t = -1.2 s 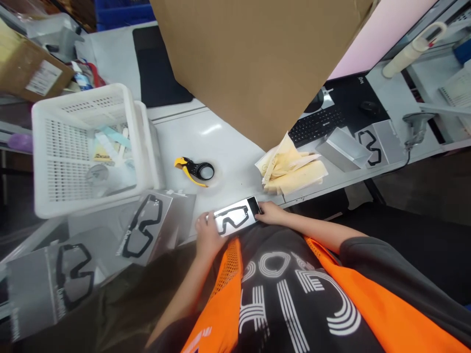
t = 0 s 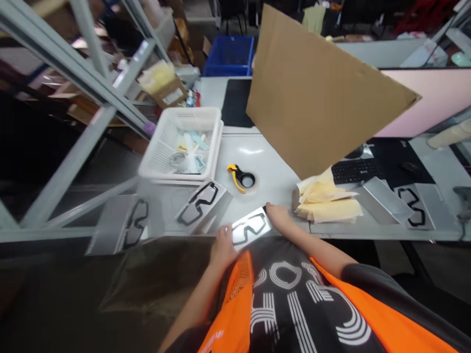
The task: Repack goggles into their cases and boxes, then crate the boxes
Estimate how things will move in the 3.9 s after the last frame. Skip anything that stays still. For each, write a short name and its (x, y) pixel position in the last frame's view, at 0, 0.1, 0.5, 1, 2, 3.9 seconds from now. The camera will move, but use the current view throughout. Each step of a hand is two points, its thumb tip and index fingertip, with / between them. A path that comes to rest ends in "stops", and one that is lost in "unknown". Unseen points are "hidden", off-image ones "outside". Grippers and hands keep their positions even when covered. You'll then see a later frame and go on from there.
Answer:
silver goggles box: (249, 228) (252, 230) (251, 227) (252, 217) (252, 215) (249, 213)
black zippered goggles case: (266, 216) (266, 216) (266, 214) (266, 201) (267, 194) (267, 187)
left hand: (241, 244)/(232, 225) (241, 250)/(233, 228) (235, 235)/(232, 226) (235, 240)/(232, 224) stops
right hand: (269, 215)/(268, 210) (269, 214)/(267, 208) (271, 212)/(266, 216) (267, 204)/(271, 198) (270, 191)/(274, 186) (273, 173)/(276, 169)

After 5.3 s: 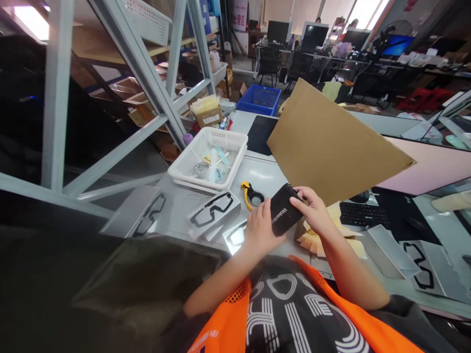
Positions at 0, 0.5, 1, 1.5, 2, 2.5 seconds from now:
black zippered goggles case: (285, 209) (261, 248) outside hidden hidden hidden
left hand: (283, 232)/(270, 198) (267, 273)/(239, 243) outside unknown
right hand: (292, 198)/(301, 205) (276, 219)/(273, 223) outside unknown

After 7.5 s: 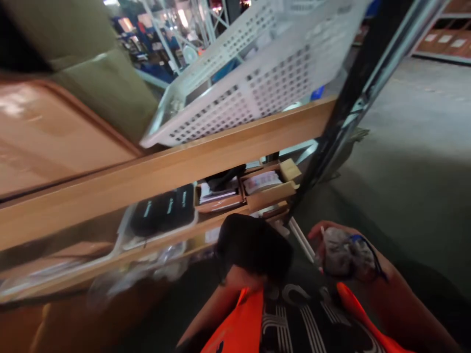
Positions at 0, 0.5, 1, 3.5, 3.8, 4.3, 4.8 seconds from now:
black zippered goggles case: hidden (405, 197) (430, 168) (362, 60) (345, 66) (322, 58) (306, 65)
goggles in grey drawstring pouch: (347, 255) outside (470, 202) hidden (363, 61) (332, 56) (310, 54)
right hand: (334, 253)/(316, 237) outside/(463, 247) (466, 200)/(454, 195) unknown

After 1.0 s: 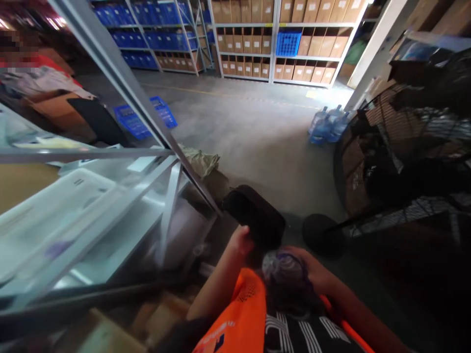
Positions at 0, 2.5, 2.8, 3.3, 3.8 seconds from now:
black zippered goggles case: (255, 216) (169, 97) (159, 104) (123, 101) (104, 114)
goggles in grey drawstring pouch: (286, 277) hidden (173, 98) (137, 96) (101, 100)
left hand: (248, 224)/(257, 218) (164, 97)/(167, 98) (154, 103)/(157, 106) (127, 97)/(114, 107) (100, 110)/(99, 121)

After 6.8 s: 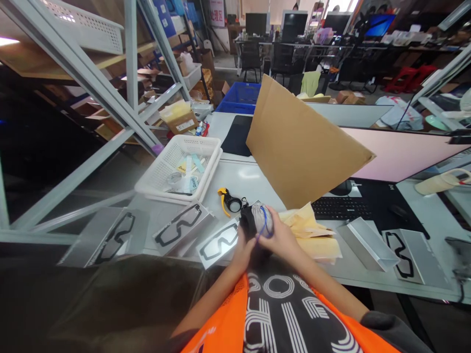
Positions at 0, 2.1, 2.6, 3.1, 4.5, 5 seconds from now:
black zippered goggles case: (250, 227) (247, 227) (245, 245) (266, 252) (274, 262) (276, 273)
goggles in grey drawstring pouch: (262, 221) (253, 214) (251, 245) (263, 253) (270, 266) (275, 274)
left hand: (255, 234)/(247, 215) (239, 221)/(246, 228) (240, 228)/(253, 239) (263, 231)/(263, 244) (262, 285)/(277, 246) (263, 279)/(278, 252)
right hand: (260, 236)/(266, 207) (243, 249)/(240, 235) (267, 245)/(260, 228) (287, 273)/(283, 246) (276, 296)/(276, 294) (291, 298)/(299, 292)

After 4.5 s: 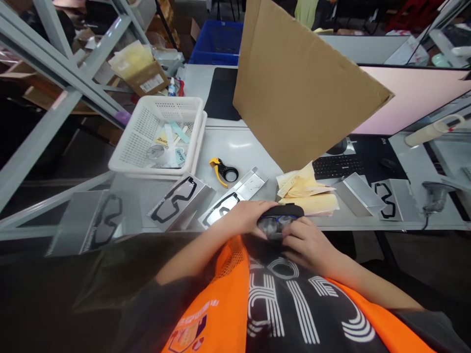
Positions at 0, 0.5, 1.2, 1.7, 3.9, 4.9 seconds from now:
black zippered goggles case: (280, 222) (283, 230) (281, 223) (279, 223) (247, 188) (257, 192)
goggles in grey drawstring pouch: (276, 226) (283, 231) hidden hidden (254, 182) hidden
right hand: (285, 249)/(285, 248) (299, 249)/(306, 243) (293, 239)/(286, 207) (293, 240)/(283, 221) (267, 216)/(261, 215) (277, 220)/(274, 221)

